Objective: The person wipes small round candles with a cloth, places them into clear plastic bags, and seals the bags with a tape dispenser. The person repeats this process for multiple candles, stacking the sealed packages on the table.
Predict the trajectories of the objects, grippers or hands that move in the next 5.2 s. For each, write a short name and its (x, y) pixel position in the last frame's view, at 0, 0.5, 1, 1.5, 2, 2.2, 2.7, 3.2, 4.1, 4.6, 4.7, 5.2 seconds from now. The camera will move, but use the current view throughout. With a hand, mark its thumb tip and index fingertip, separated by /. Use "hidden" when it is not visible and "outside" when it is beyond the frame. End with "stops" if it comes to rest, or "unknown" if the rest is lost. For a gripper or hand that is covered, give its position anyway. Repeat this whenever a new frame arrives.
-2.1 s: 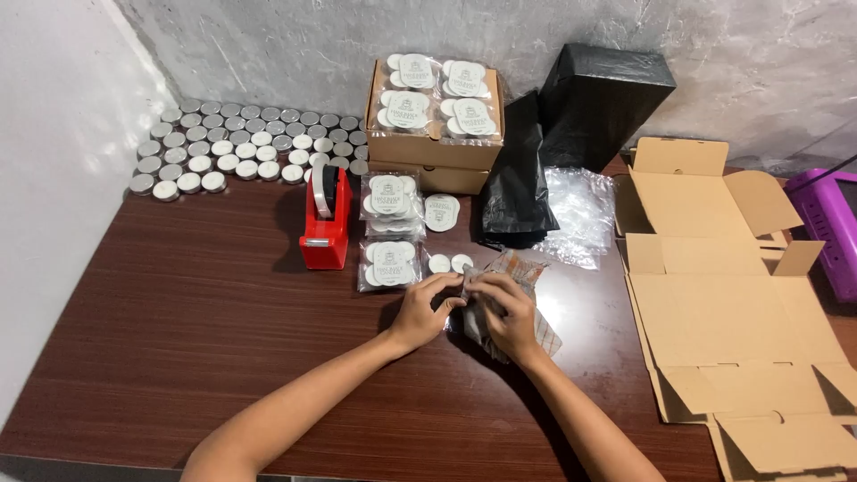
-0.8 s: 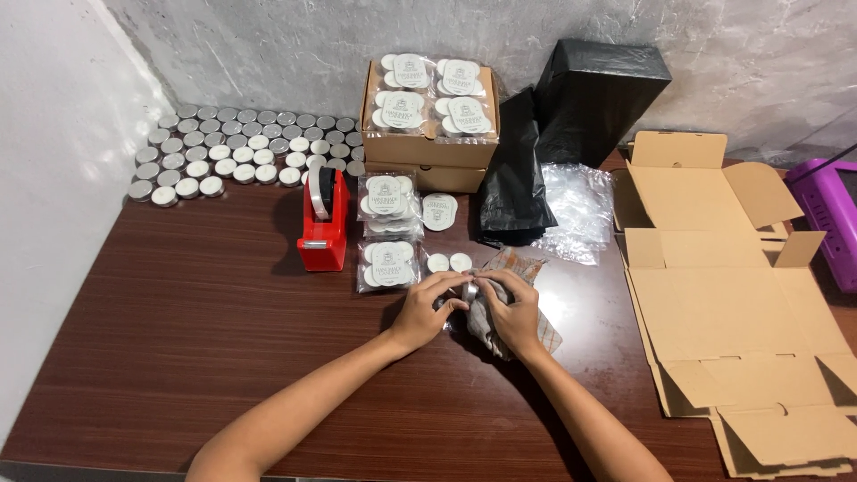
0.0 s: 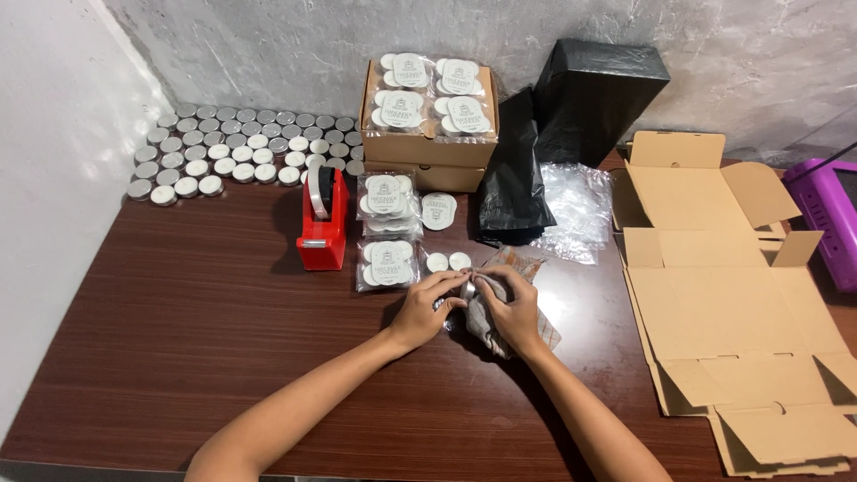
left hand: (466, 300)/(470, 279) (461, 293)/(466, 272) (459, 286)/(458, 266) (466, 296)/(465, 279) (457, 289)/(461, 273) (455, 289)/(458, 269) (456, 284)/(456, 263) (460, 287)/(463, 269) (454, 285)/(458, 266) (455, 287)/(455, 265) (460, 290)/(455, 260) (469, 312)/(463, 272)
right hand: (475, 279)/(475, 272) (467, 290)/(464, 288) (464, 295)/(461, 293) (473, 285)/(469, 281) (472, 285)/(463, 282) (457, 305)/(456, 301) (465, 291)/(468, 274) (465, 290)/(461, 287) (470, 295)/(469, 289) (474, 297)/(469, 289) (472, 296)/(473, 276) (468, 307)/(466, 284)

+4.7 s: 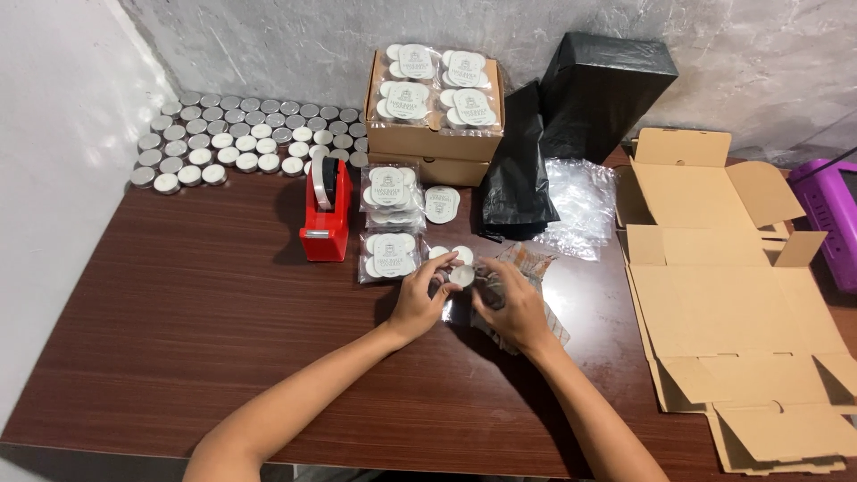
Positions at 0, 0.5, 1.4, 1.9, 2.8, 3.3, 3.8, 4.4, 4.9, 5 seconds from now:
striped cloth: (521, 295) (524, 295) (521, 296) (521, 296) (549, 303) stops
white tealight candle: (462, 276) (458, 278) (439, 312) (433, 278) stops
clear plastic bag of candles: (450, 262) (450, 262) (445, 275) stops
white printed label card: (442, 204) (442, 204) (442, 204) (442, 204) (442, 204) (436, 202) (447, 207) (427, 317) (451, 341) (449, 346)
left hand: (462, 283)/(458, 253) (470, 305)/(465, 265) (427, 305)/(424, 304) (425, 307)/(424, 305) (430, 318)/(425, 313) (426, 318)/(424, 311) (429, 321)/(426, 311) (421, 309)/(422, 311) (429, 330)/(420, 311) (427, 325)/(418, 312)
right hand: (474, 289)/(475, 270) (469, 300)/(468, 278) (446, 322)/(446, 314) (436, 321)/(448, 308) (514, 283)/(520, 274) (429, 228)/(435, 207) (457, 205)/(457, 204) (441, 319)/(439, 305) (457, 361)/(457, 351) (455, 364)/(456, 358)

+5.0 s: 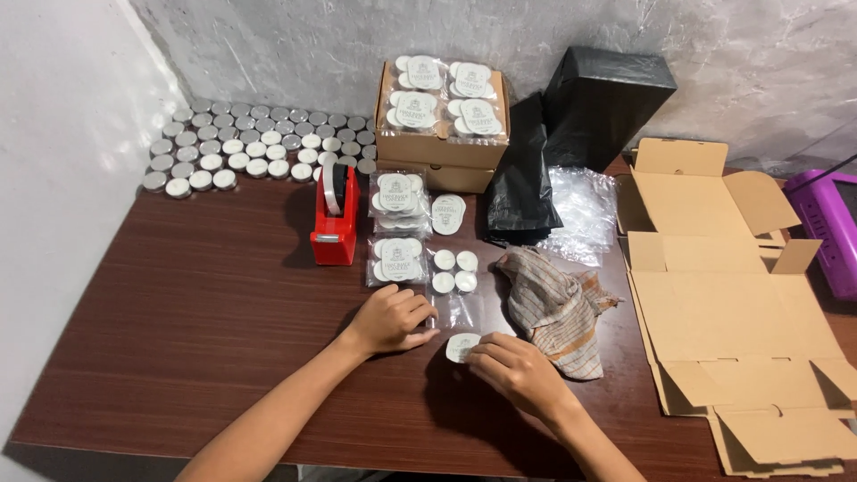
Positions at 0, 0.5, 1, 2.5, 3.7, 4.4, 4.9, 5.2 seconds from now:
clear plastic bag of candles: (455, 284) (455, 283) (457, 282) (458, 277) (459, 326) stops
white printed label card: (463, 348) (455, 337) (458, 289) (456, 263) hidden hidden hidden hidden
left hand: (438, 329)/(429, 316) (442, 314)/(436, 312) (440, 312)/(438, 311) (427, 311)/(430, 304) (432, 290)/(434, 286) (441, 304)/(437, 277) (435, 301)/(434, 276) (435, 300)/(437, 280)
right hand: (468, 366)/(468, 360) (458, 362)/(458, 359) (465, 310)/(468, 312) (491, 317)/(476, 292) (488, 290)/(489, 285) (487, 292)/(491, 274) stops

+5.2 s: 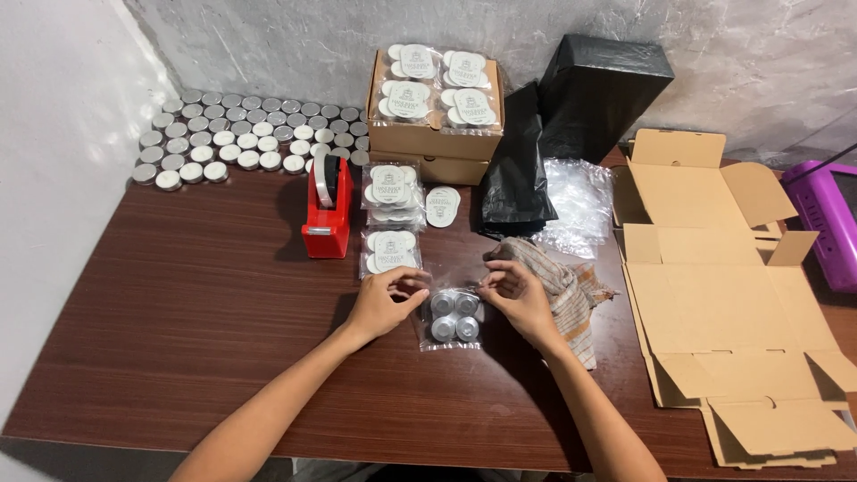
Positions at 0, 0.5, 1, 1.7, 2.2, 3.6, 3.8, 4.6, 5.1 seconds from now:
left hand: (426, 293)/(428, 273) (419, 304)/(426, 291) (424, 304)/(427, 302) (432, 310)/(430, 303) (314, 208)/(302, 211) (320, 214)/(326, 232) (322, 220)/(324, 243) (323, 246)/(318, 255) (322, 249)/(316, 255)
right hand: (478, 292)/(486, 265) (477, 308)/(467, 297) (458, 349)/(458, 306) (466, 328)/(456, 305) (469, 327)/(450, 296) stops

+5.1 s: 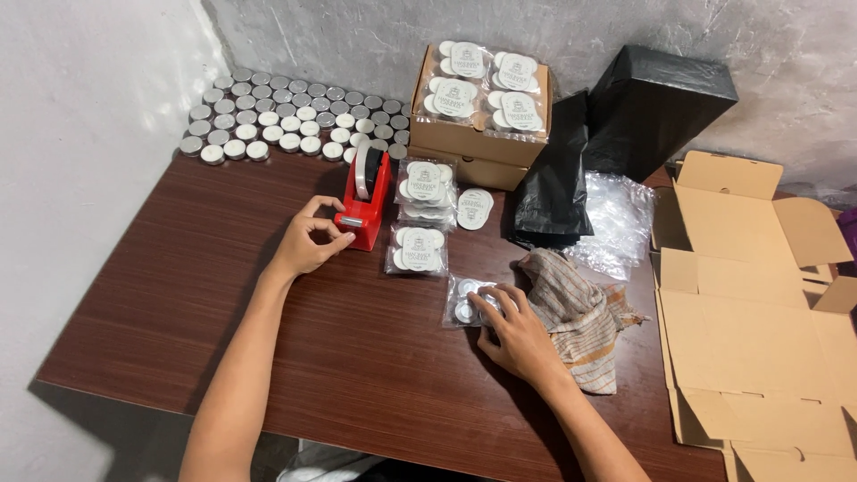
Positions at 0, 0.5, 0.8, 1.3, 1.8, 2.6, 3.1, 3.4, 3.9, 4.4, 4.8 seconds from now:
clear plastic bag of candles: (471, 303) (473, 301) (473, 301) (477, 300) (474, 300) (475, 300) (477, 313) (473, 334) (483, 308) (480, 306) (448, 266)
white printed label card: hidden hidden hidden hidden hidden hidden hidden hidden (483, 306) (480, 305) (450, 265)
left hand: (352, 236)/(346, 241) (328, 241)/(332, 242) (432, 261)/(432, 261) (475, 305)/(464, 276) (472, 304)/(459, 274) (459, 326)/(467, 293) (468, 331)/(465, 307) (461, 328)/(462, 305) (459, 333)/(468, 311) (434, 308)/(422, 303) (404, 276)/(390, 282)
right hand: (488, 330)/(471, 295) (490, 330)/(483, 287) (489, 328)/(488, 282) (487, 329)/(494, 288) (487, 331)/(484, 298) (485, 331)/(475, 313) (497, 305)/(489, 287) (481, 340)/(497, 315) (488, 352)/(498, 310) (486, 335)/(490, 285) (449, 293)/(449, 240)

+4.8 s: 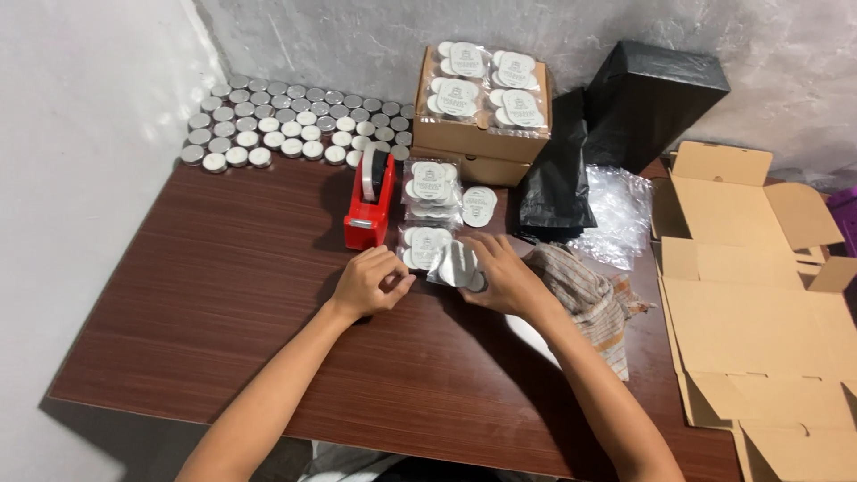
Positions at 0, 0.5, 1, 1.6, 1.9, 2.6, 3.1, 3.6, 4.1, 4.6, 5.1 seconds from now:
clear plastic bag of candles: (458, 265) (429, 249) stops
white printed label card: (459, 264) (428, 247) stops
empty clear plastic bag: hidden hidden hidden (616, 219) (615, 215) (628, 188) (616, 204) (643, 184) (530, 283) (500, 332) (497, 325)
left hand: (416, 276)/(402, 282) (405, 264)/(402, 260) (416, 266)/(416, 252) (420, 271)/(420, 260) (421, 271)/(421, 261) (421, 274)/(422, 262) (422, 274)/(422, 262) (422, 274)/(422, 261) (422, 273)/(420, 260) (420, 270)/(419, 259) (482, 371)/(505, 350)
right hand: (461, 291)/(459, 239) (435, 276)/(422, 242) (443, 281)/(443, 240) (602, 238)/(648, 240) (617, 231)/(632, 228) (656, 210)/(648, 203) (644, 217)/(658, 211) (694, 193)/(702, 189) (567, 232)/(565, 225) (504, 270)/(504, 258) (514, 292)/(518, 279)

